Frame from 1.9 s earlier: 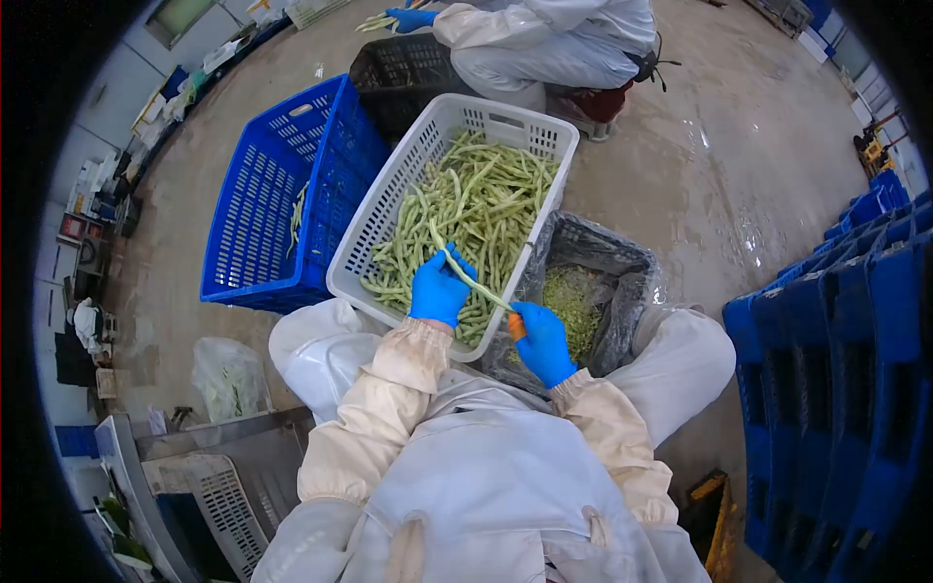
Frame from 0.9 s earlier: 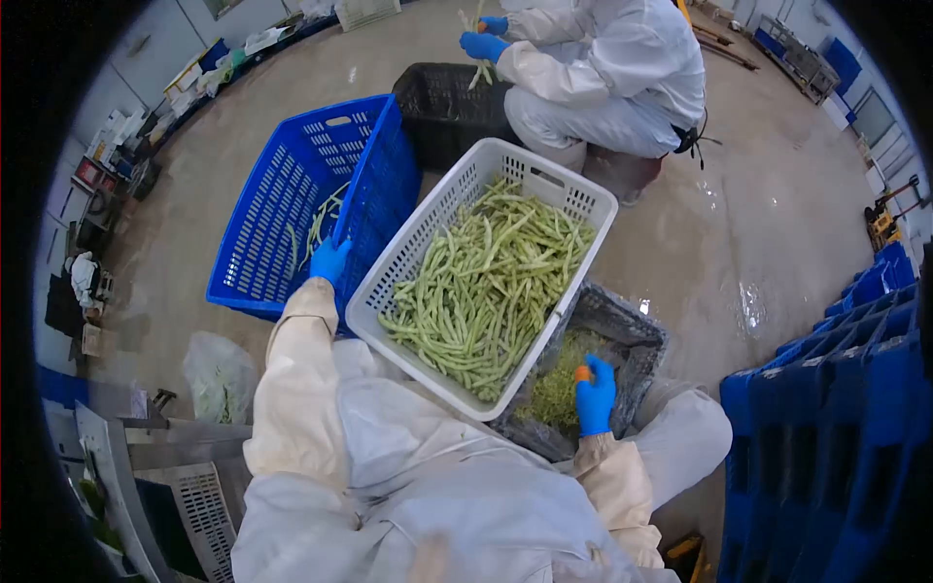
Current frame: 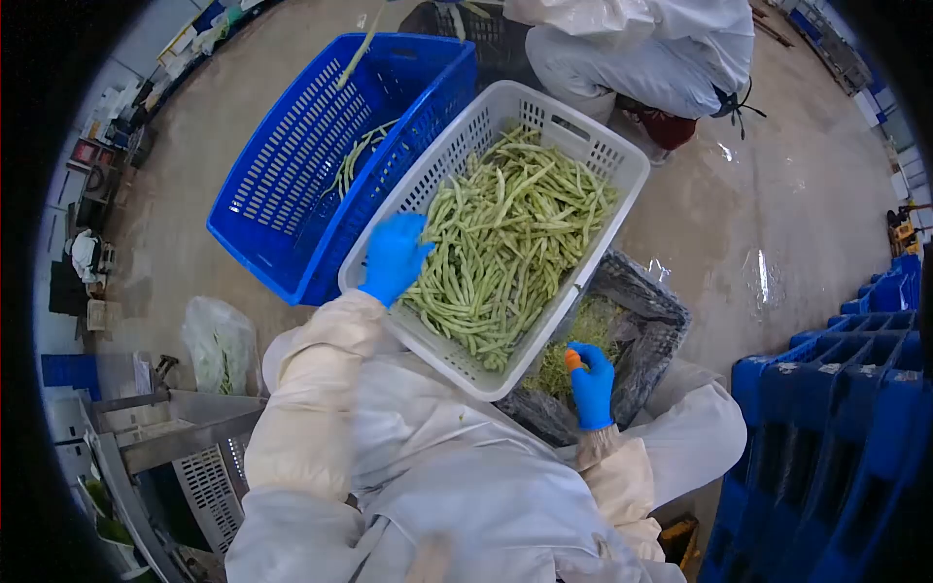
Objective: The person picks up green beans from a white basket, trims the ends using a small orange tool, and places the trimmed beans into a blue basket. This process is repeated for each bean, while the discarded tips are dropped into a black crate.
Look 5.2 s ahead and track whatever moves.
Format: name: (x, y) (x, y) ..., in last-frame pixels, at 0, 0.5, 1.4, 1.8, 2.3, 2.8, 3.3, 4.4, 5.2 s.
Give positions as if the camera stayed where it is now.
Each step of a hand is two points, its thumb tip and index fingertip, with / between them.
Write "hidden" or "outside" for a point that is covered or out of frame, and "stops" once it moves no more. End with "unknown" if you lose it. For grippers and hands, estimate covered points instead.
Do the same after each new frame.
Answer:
small orange trimming tool: (573, 359) (560, 362) (547, 389) (552, 386) (647, 372) (599, 382) (565, 370) (572, 352) (585, 383)
green bean: hidden hidden (527, 282) (571, 290) (569, 344) (546, 355) (459, 255) hidden hidden
left hand: (430, 241)/(423, 221) (481, 259)/(482, 253) (536, 282)/(537, 273) (576, 307)/(581, 283) (569, 354)/(573, 339) (539, 357)/(546, 353) (449, 270)/(456, 267) (483, 277)/(486, 269) (501, 364)/(516, 347)
right hand: (576, 358)/(573, 347) (559, 357)/(559, 351) (541, 385)/(536, 369) (553, 385)/(559, 378) (647, 371)/(656, 358) (598, 376)/(604, 361) (558, 365)/(559, 362) (572, 352)/(580, 335) (582, 380)/(570, 370)

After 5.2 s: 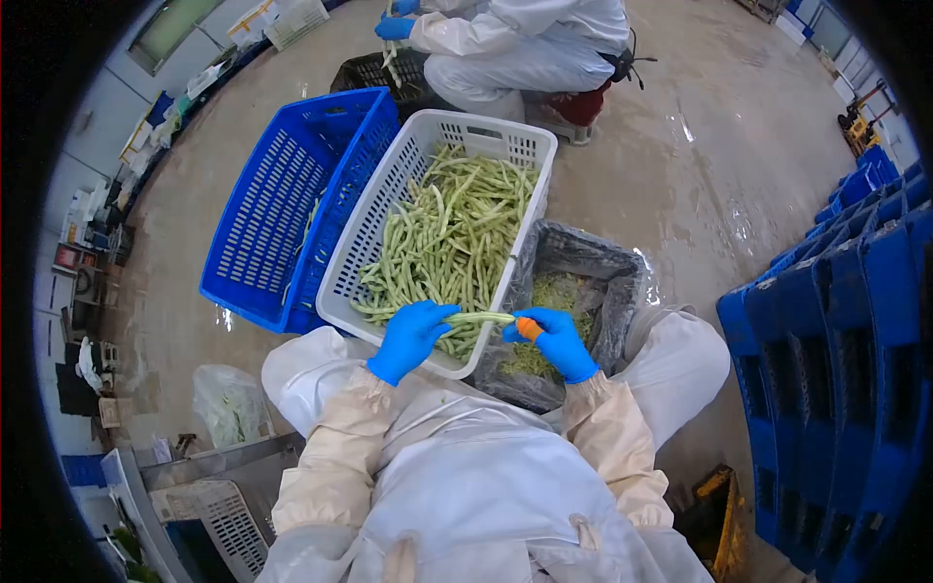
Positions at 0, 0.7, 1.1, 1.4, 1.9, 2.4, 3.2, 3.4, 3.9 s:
small orange trimming tool: (528, 328) (536, 321) (561, 313) (529, 326) (545, 307) (572, 311) (523, 302) (518, 322) (519, 333)
green bean: (455, 318) (502, 308) (448, 244) (484, 259) (500, 290) (269, 249) hidden hidden hidden
green bean: hidden hidden hidden hidden hidden hidden (427, 255) (448, 272) (459, 271)
left hand: (448, 328)/(455, 310) (499, 318)/(506, 307) (439, 238)/(457, 226) (481, 253)/(497, 241) (492, 297)/(499, 285) (347, 243)/(343, 241) (393, 219)/(401, 224) (417, 229)/(425, 235) (453, 240)/(461, 239)
right hand: (523, 324)/(512, 320) (531, 314)/(519, 316) (561, 309)/(556, 305) (522, 322)/(511, 319) (541, 303)/(535, 300) (572, 306)/(574, 301) (522, 290)/(523, 277) (514, 316)/(509, 302) (515, 325)/(515, 314)

